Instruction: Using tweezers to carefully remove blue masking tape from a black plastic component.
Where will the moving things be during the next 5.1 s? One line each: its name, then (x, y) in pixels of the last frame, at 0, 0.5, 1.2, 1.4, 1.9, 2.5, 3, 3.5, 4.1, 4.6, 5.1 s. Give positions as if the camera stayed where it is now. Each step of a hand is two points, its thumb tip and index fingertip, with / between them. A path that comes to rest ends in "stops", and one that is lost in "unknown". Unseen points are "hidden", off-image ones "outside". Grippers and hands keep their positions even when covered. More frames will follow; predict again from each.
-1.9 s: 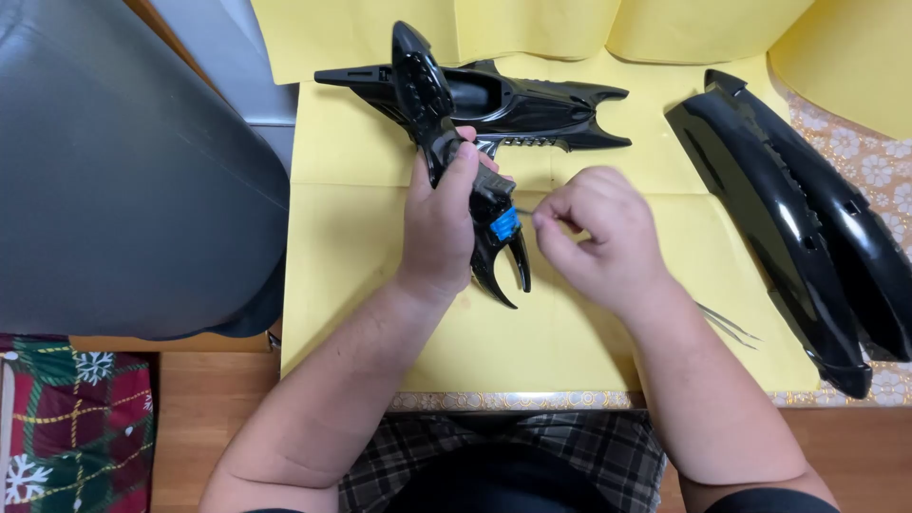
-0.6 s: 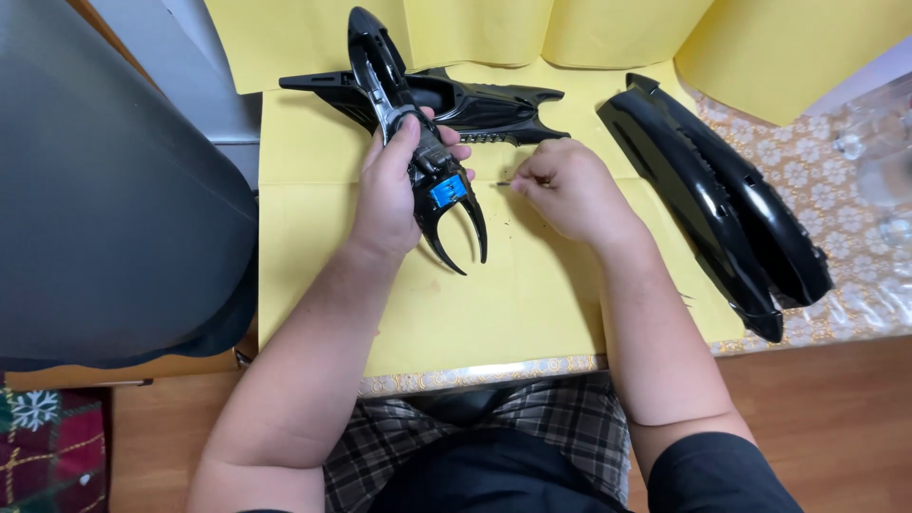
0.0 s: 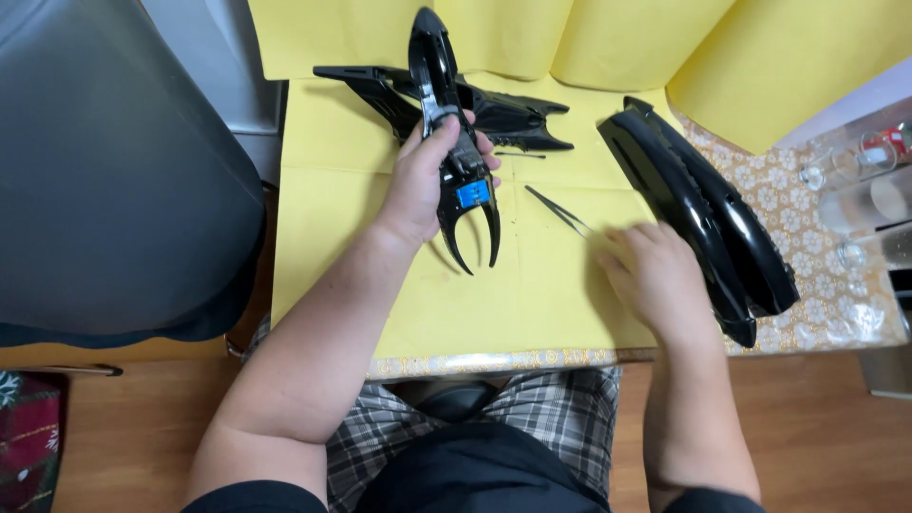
black pronged plastic component with blue tape: (455, 140) (467, 151) (478, 169) (479, 171) (476, 172) (477, 173) (476, 162) stops
curved-tip silver tweezers: (661, 270) (655, 251) (561, 178) (563, 180) (555, 191) (557, 189) (578, 192) (564, 187) stops
left hand: (456, 119)/(470, 116) (476, 134)/(491, 127) (486, 146)/(478, 136) (490, 151)/(479, 142) (484, 150)/(474, 147) (487, 153)/(479, 151) (486, 147)/(473, 135) (476, 147)/(470, 126) stops
right hand: (603, 263)/(611, 241) (656, 258)/(657, 253) (572, 180)/(564, 172) (569, 184)/(557, 178) (552, 195)/(545, 190) (555, 191)/(549, 191) (597, 189)/(575, 190) (565, 186)/(561, 184) stops

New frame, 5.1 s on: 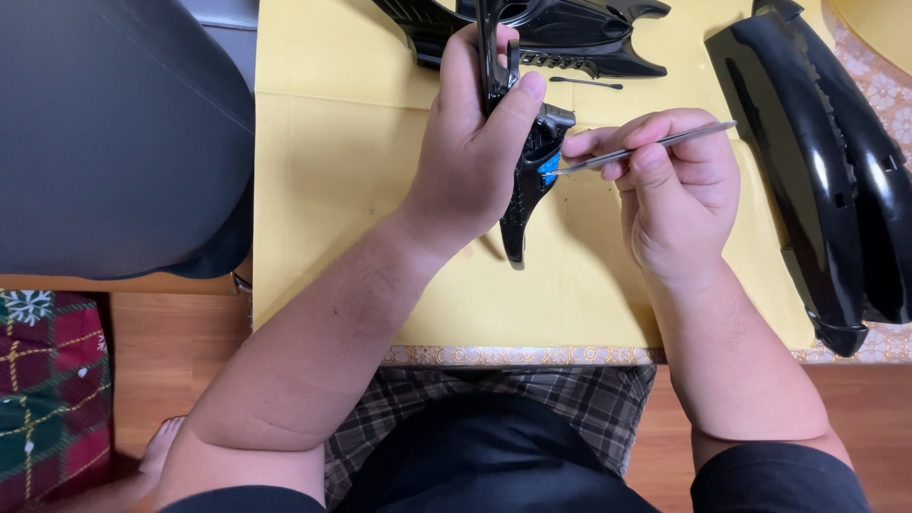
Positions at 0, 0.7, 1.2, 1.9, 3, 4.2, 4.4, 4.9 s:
left hand: (527, 79)/(515, 38) (525, 76)/(512, 40) (525, 76)/(512, 39) (520, 73)/(508, 43) (519, 71)/(505, 55) stops

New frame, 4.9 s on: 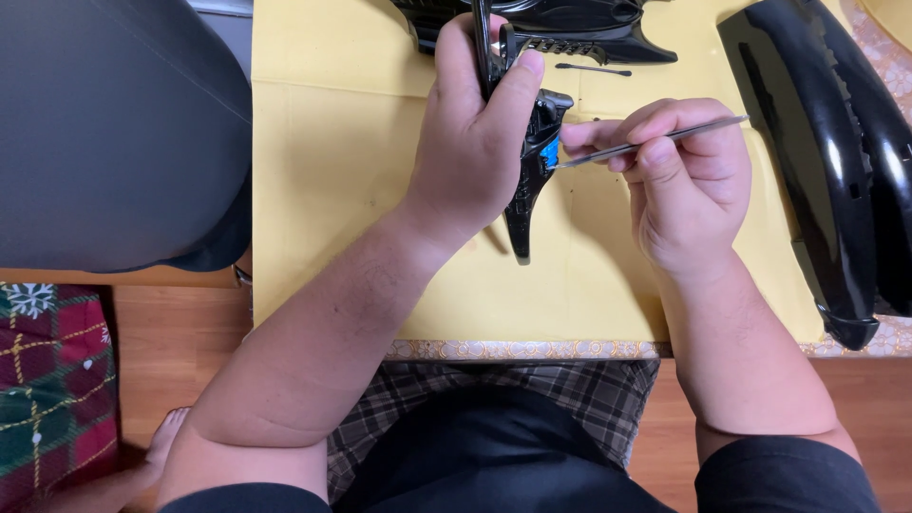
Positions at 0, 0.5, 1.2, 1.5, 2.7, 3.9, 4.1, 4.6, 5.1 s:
curved-tip silver tweezers: (651, 141) (649, 141) (652, 141) (647, 140) (672, 169) (658, 152) (657, 153) (661, 158) (649, 155)
left hand: (523, 55)/(508, 39) (524, 56)/(510, 41) (530, 62)/(513, 39) (534, 65)/(515, 31) (541, 73)/outside (518, 51)/(522, 34) stops
right hand: (654, 137)/(643, 137) (651, 136)/(640, 139) (653, 139)/(642, 136) (650, 139)/(636, 136) (671, 170)/(658, 158) (661, 154)/(658, 139) (661, 153)/(654, 140) (665, 160)/(660, 143) (654, 153)/(644, 142)

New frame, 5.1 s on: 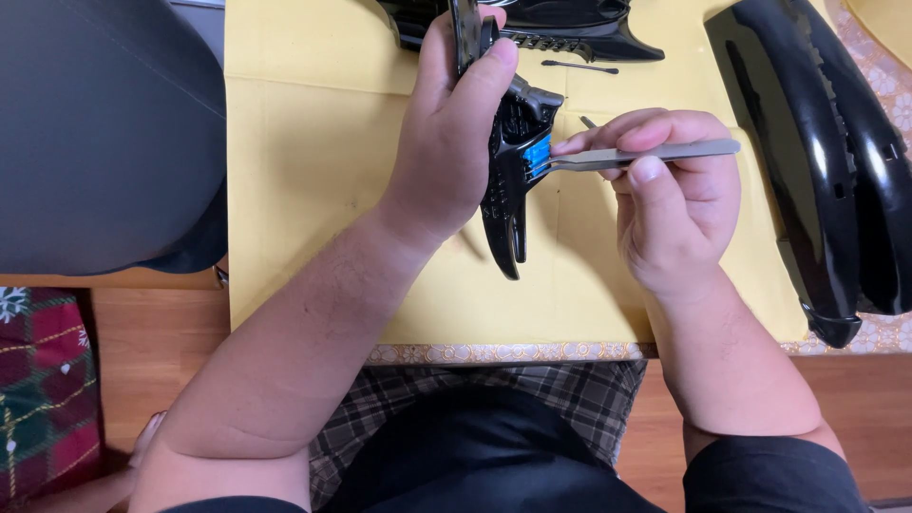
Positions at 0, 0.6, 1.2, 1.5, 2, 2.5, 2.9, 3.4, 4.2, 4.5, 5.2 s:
black pronged plastic component with blue tape: (506, 90) (504, 89) (504, 91) (504, 90) (502, 88) (500, 87) (495, 85) (495, 85) (468, 65) (478, 74) (484, 61)
curved-tip silver tweezers: (637, 155) (639, 161) (647, 156) (644, 158) (641, 161) (642, 165) (640, 163) (633, 177) (657, 178) (642, 209) (650, 211)
left hand: (499, 49)/(506, 22) (500, 46)/(503, 19) (500, 46)/(503, 22) (500, 47)/(503, 20) (498, 47)/(501, 23) (495, 44)/(496, 27) (489, 43)/(489, 31) (487, 41)/(483, 32) (448, 56)/(474, 34) (441, 53)/(473, 13) (476, 43)/(455, 9)
right hand: (642, 154)/(632, 142) (644, 161)/(635, 148) (652, 159)/(647, 142) (648, 160)/(641, 144) (645, 164)/(641, 149) (648, 167)/(646, 149) (647, 167)/(646, 148) (635, 183)/(633, 165) (647, 180)/(646, 165) (624, 216)/(641, 210) (631, 221)/(649, 203)

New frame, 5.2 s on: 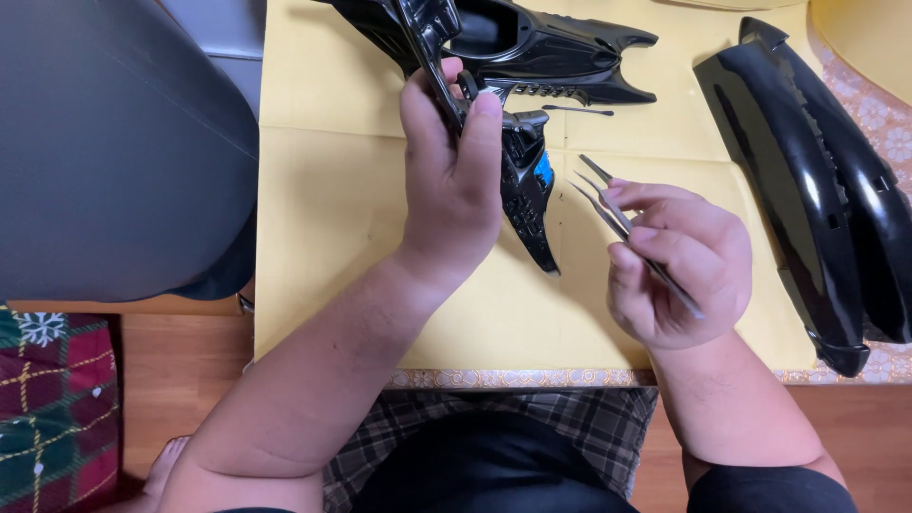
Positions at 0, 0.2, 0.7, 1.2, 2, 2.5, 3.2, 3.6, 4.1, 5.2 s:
black pronged plastic component with blue tape: (487, 114) (490, 118) (500, 122) (505, 125) (511, 130) stops
curved-tip silver tweezers: (640, 245) (628, 250) (615, 258) (609, 257) (626, 247) (622, 247) (620, 239) (633, 236) (621, 238) (621, 238)
left hand: (480, 101)/(462, 71) (489, 110)/(459, 70) (509, 124)/(470, 66) (520, 126)/(476, 72) (528, 129)/(492, 70) (531, 132)/(495, 74) (528, 130)/(496, 76) (528, 126)/(499, 77) (531, 126)/(501, 78) (529, 128)/(503, 83)
right hand: (624, 254)/(639, 238) (610, 256)/(623, 243) (585, 271)/(606, 260) (580, 269)/(605, 255) (601, 259)/(629, 237) (598, 255)/(622, 235) (597, 247)/(620, 232) (607, 238)/(625, 224) (596, 242)/(612, 227) (599, 241)/(614, 228)

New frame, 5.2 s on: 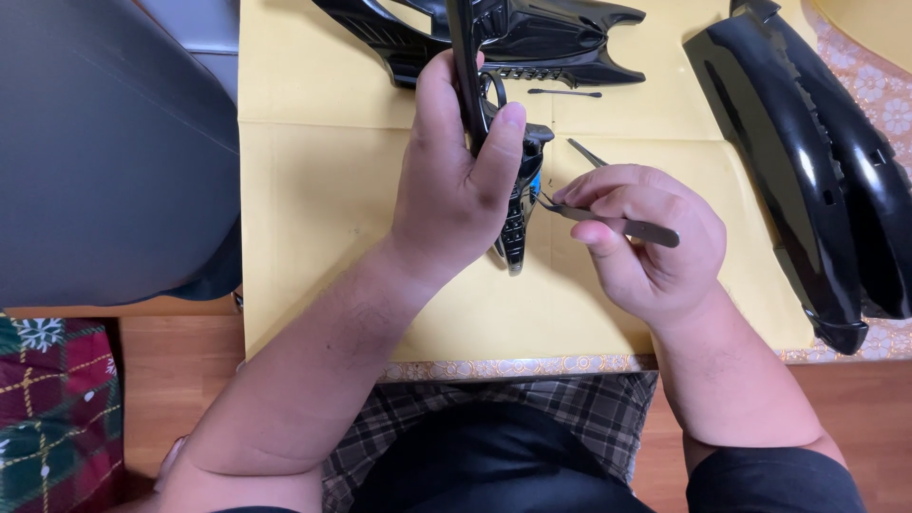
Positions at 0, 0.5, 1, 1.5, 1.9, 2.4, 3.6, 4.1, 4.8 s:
black pronged plastic component with blue tape: (493, 114) (494, 115) (493, 116) (493, 115) (494, 115) (496, 115) (504, 112) (515, 125) (534, 132)
left hand: (509, 111)/(481, 65) (510, 111)/(483, 64) (512, 108)/(485, 68) (507, 106)/(486, 66) (510, 110)/(488, 69) (513, 108)/(487, 71) (528, 115)/(497, 64) (547, 132)/(520, 91) (562, 153)/(539, 105)
right hand: (584, 225)/(600, 212) (579, 227)/(596, 210) (580, 228)/(594, 212) (582, 228)/(595, 212) (579, 227)/(592, 211) (590, 226)/(605, 210) (546, 212)/(548, 154) (543, 216)/(549, 135) (547, 225)/(549, 181)

